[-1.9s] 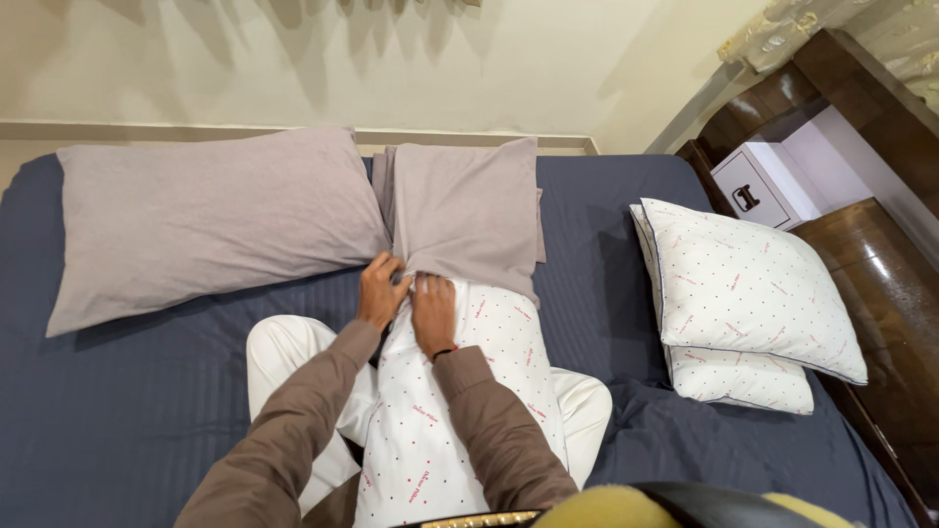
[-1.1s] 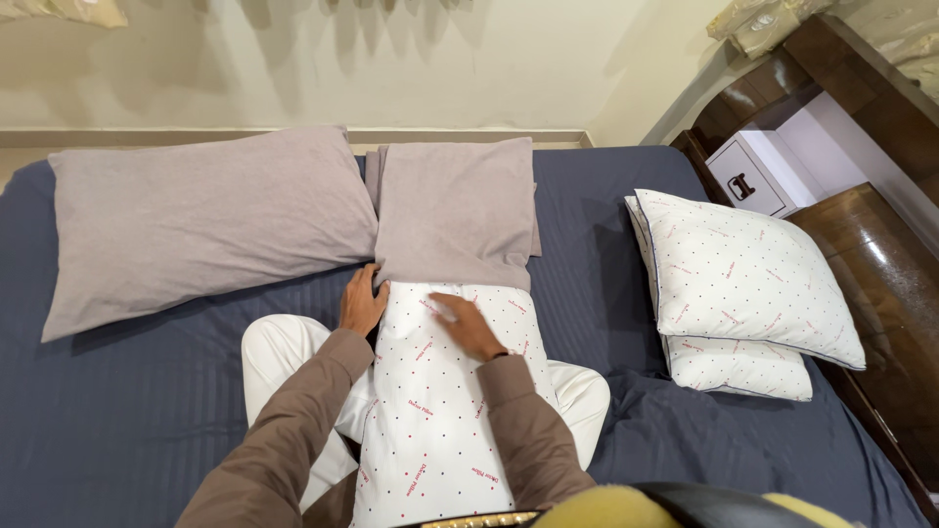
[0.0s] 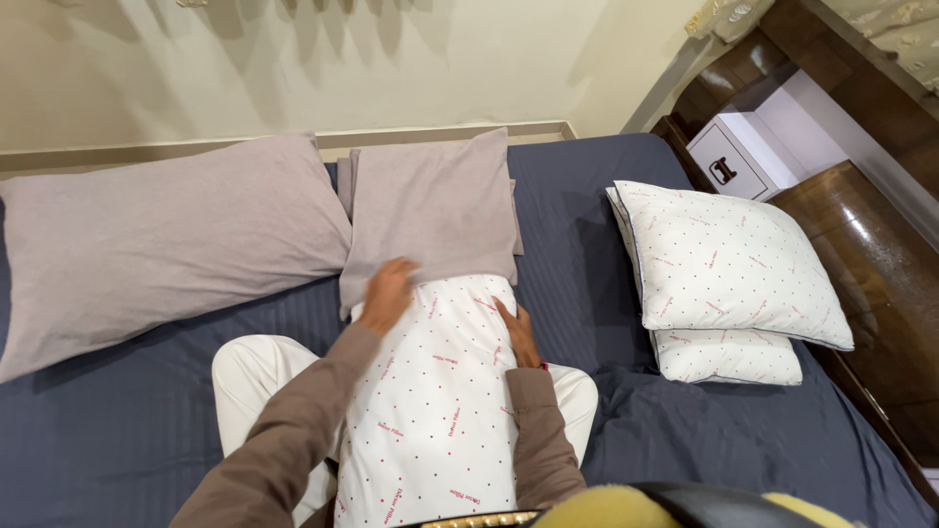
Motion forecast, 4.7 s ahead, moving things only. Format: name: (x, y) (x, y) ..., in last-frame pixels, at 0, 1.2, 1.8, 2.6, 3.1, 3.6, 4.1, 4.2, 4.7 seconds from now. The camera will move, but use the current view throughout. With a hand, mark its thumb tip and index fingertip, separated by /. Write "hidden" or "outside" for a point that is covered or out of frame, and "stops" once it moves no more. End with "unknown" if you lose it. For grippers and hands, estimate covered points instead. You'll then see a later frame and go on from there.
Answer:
white dotted pillow: (437, 403) (436, 414) (429, 409) (426, 416) (425, 438) (415, 435) (424, 441) (419, 437) (416, 434)
left hand: (407, 282)/(416, 267) (473, 298)/(472, 284) (445, 304)/(459, 290) (367, 303)/(371, 289) (360, 293)/(351, 291) (357, 304)/(344, 299) (365, 305)/(353, 302) (361, 294)/(346, 292) (370, 294)/(364, 274)
right hand: (493, 302)/(493, 299) (496, 310)/(505, 306) (490, 300)/(513, 291) (485, 310)/(484, 305) (356, 353)/(364, 320) (383, 347)/(379, 304) (388, 348)/(381, 305) (390, 349)/(384, 300) (363, 343)/(386, 295)

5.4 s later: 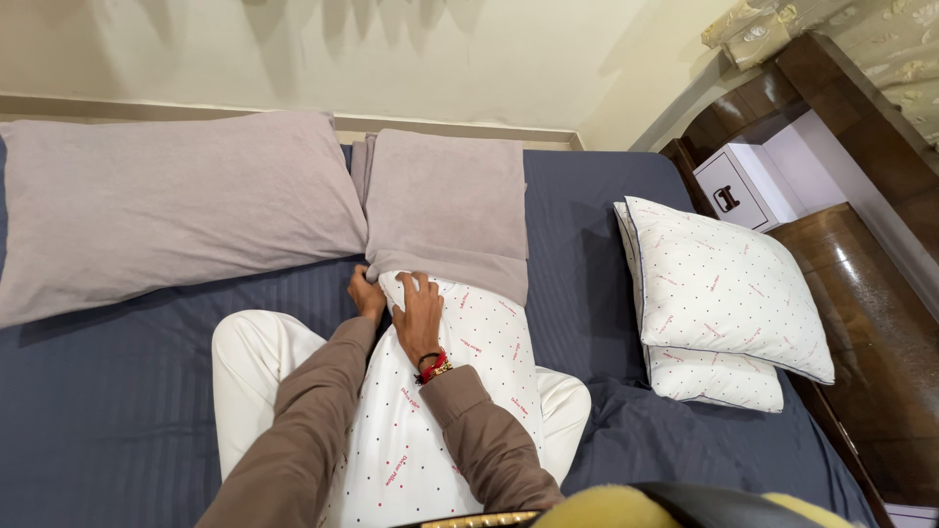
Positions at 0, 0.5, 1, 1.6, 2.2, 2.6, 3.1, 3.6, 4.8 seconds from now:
white dotted pillow: (423, 418) (428, 406) (418, 416) (423, 409) (443, 407) (439, 401) (433, 413) (443, 409) (426, 418)
left hand: (388, 271)/(376, 269) (390, 300)/(375, 289) (375, 297)/(364, 286) (376, 294)/(374, 282) (433, 303)/(427, 276) (485, 281)/(490, 266) (508, 307)/(506, 304) (524, 296)/(527, 296) (445, 306)/(444, 290)
right hand: (397, 309)/(399, 275) (407, 303)/(406, 280) (388, 317)/(389, 290) (468, 299)/(474, 283) (514, 311)/(535, 314) (496, 306)/(501, 296) (494, 319)/(495, 312) (496, 330)/(503, 319) (446, 308)/(457, 284)

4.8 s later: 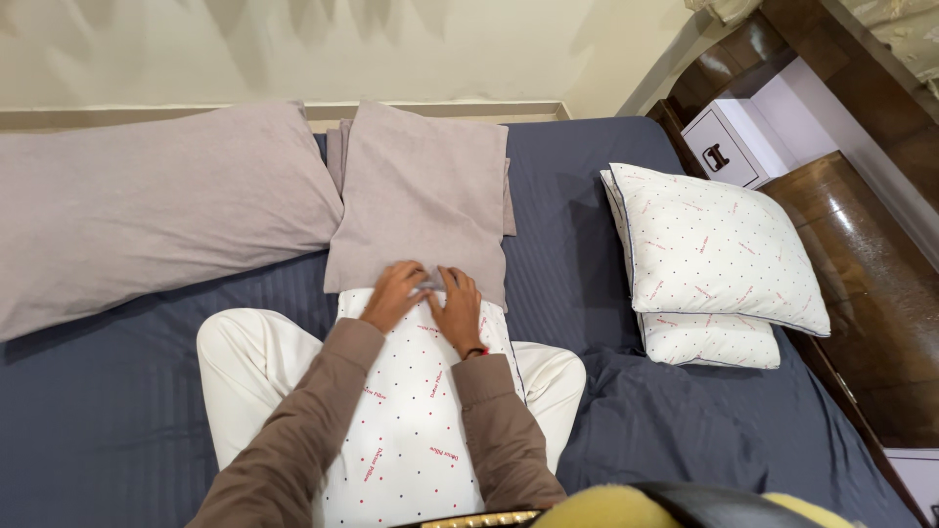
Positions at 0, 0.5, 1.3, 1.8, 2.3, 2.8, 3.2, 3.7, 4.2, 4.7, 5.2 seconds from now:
white dotted pillow: (417, 403) (398, 411) (406, 401) (405, 401) (407, 408) (414, 399) (423, 394) (424, 391) stops
mauve pillowcase: (424, 204) (409, 211) (419, 205) (417, 205) (418, 208) (431, 207) (429, 204) (431, 206) (437, 212) stops
left hand: (429, 292)/(427, 276) (371, 302)/(366, 285) (353, 294)/(346, 274) (356, 298)/(351, 295) (374, 304)/(365, 278) (368, 303)/(359, 297) (362, 297)/(352, 286) (352, 297)/(350, 288) (357, 297)/(355, 293) (354, 301)/(347, 282) (363, 303)/(353, 275)
right hand: (430, 294)/(440, 269) (420, 306)/(421, 300) (356, 306)/(372, 266) (369, 287)/(380, 259) (391, 298)/(389, 286) (439, 304)/(430, 286) (510, 306)/(511, 292) (509, 306)/(510, 297) (505, 317)/(508, 308) (505, 324)/(510, 319) (513, 327)/(514, 313)

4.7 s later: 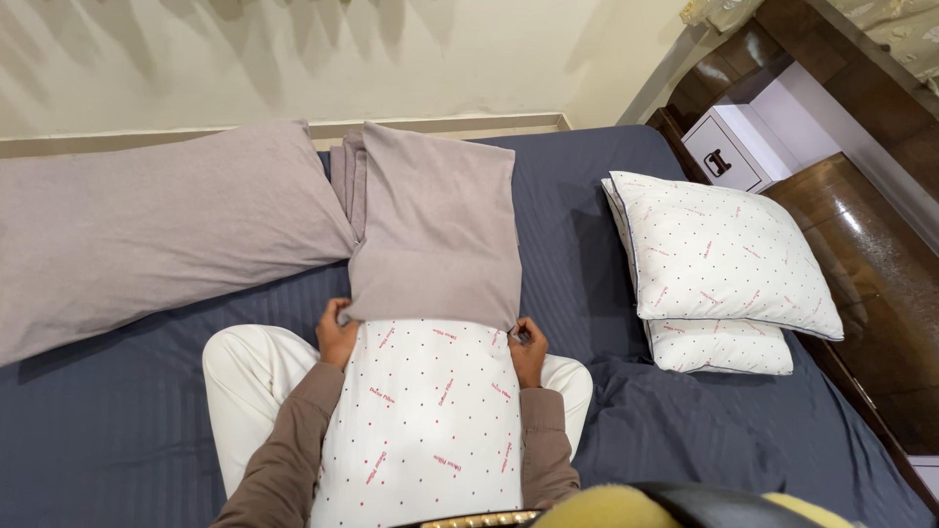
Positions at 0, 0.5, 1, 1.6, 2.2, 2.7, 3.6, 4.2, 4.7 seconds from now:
white dotted pillow: (428, 405) (429, 400) (427, 389) (425, 386) (426, 390) (426, 390) (423, 391) (416, 391) (414, 389)
left hand: (356, 316)/(348, 298) (364, 317)/(355, 290) (385, 309)/(366, 264) (379, 303)/(357, 275) (422, 317)/(423, 304) (426, 313)/(430, 302) (415, 313)/(422, 296) (363, 312)/(347, 294) (360, 304)/(352, 293)
right hand: (507, 335)/(512, 330) (515, 338)/(515, 324) (504, 315)/(512, 303) (496, 323)/(505, 307) (444, 315)/(436, 304) (443, 303)/(446, 294) (435, 316)/(430, 299) (461, 316)/(445, 302) (378, 321)/(384, 285)

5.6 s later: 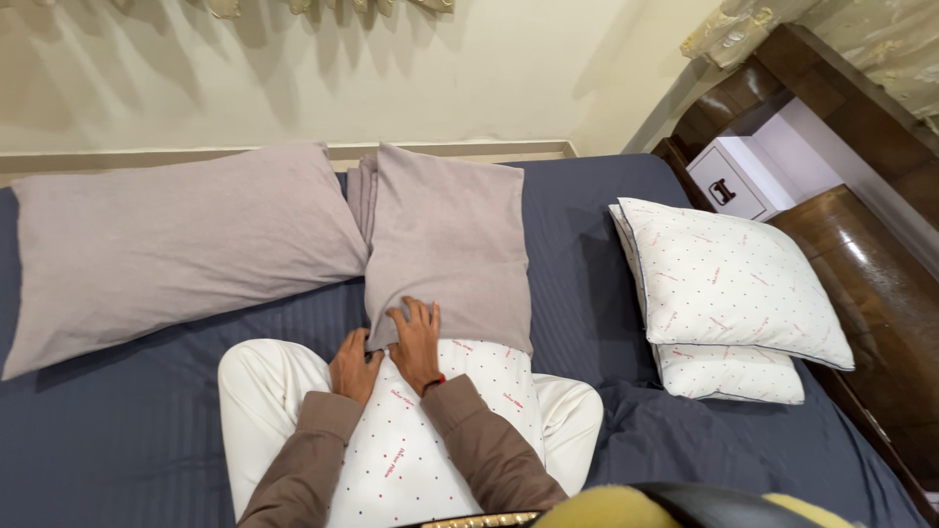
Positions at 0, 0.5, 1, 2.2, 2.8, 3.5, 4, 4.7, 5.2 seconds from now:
white dotted pillow: (423, 414) (426, 408) (426, 412) (437, 410) (441, 405) (441, 409) (437, 410) stops
left hand: (380, 350)/(369, 331) (389, 340)/(386, 318) (394, 343)/(392, 332) (380, 343)/(375, 316) (386, 333)/(378, 312) (386, 334)/(370, 313) (409, 303)/(404, 289) (379, 308)/(378, 296) (366, 307)/(371, 318)
right hand: (395, 343)/(388, 310) (435, 336)/(437, 325) (440, 348)/(439, 332) (521, 348)/(524, 330) (531, 347)/(534, 328) (526, 351)/(529, 330) (488, 321)/(492, 301) (525, 334)/(526, 318) (524, 338)/(521, 335)

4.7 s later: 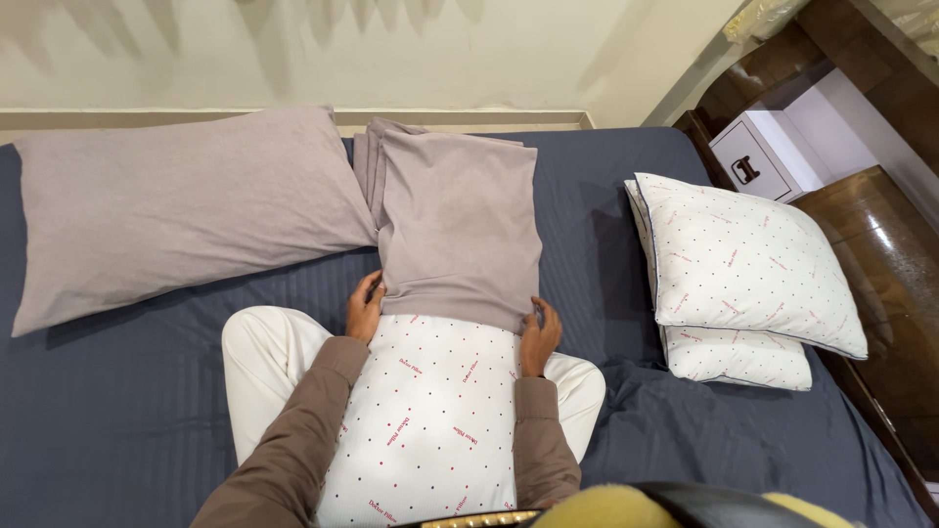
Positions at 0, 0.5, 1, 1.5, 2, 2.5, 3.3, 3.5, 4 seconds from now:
mauve pillowcase: (459, 230) (450, 238) (459, 243) (455, 243) (451, 248) stops
left hand: (383, 284)/(382, 272) (370, 282)/(375, 294) (374, 286)/(376, 289) (402, 299)/(395, 280) (370, 292)/(374, 288) (383, 297)/(378, 282) (368, 305)/(374, 301) (375, 301)/(356, 274) (416, 319)/(400, 313)
right hand: (530, 317)/(532, 301) (529, 321)/(525, 317) (533, 317)/(531, 309) (505, 316)/(507, 325) (496, 320)/(500, 328) (543, 327)/(540, 310) (530, 327)/(529, 318) (531, 322)/(544, 312) (464, 310)/(468, 309)

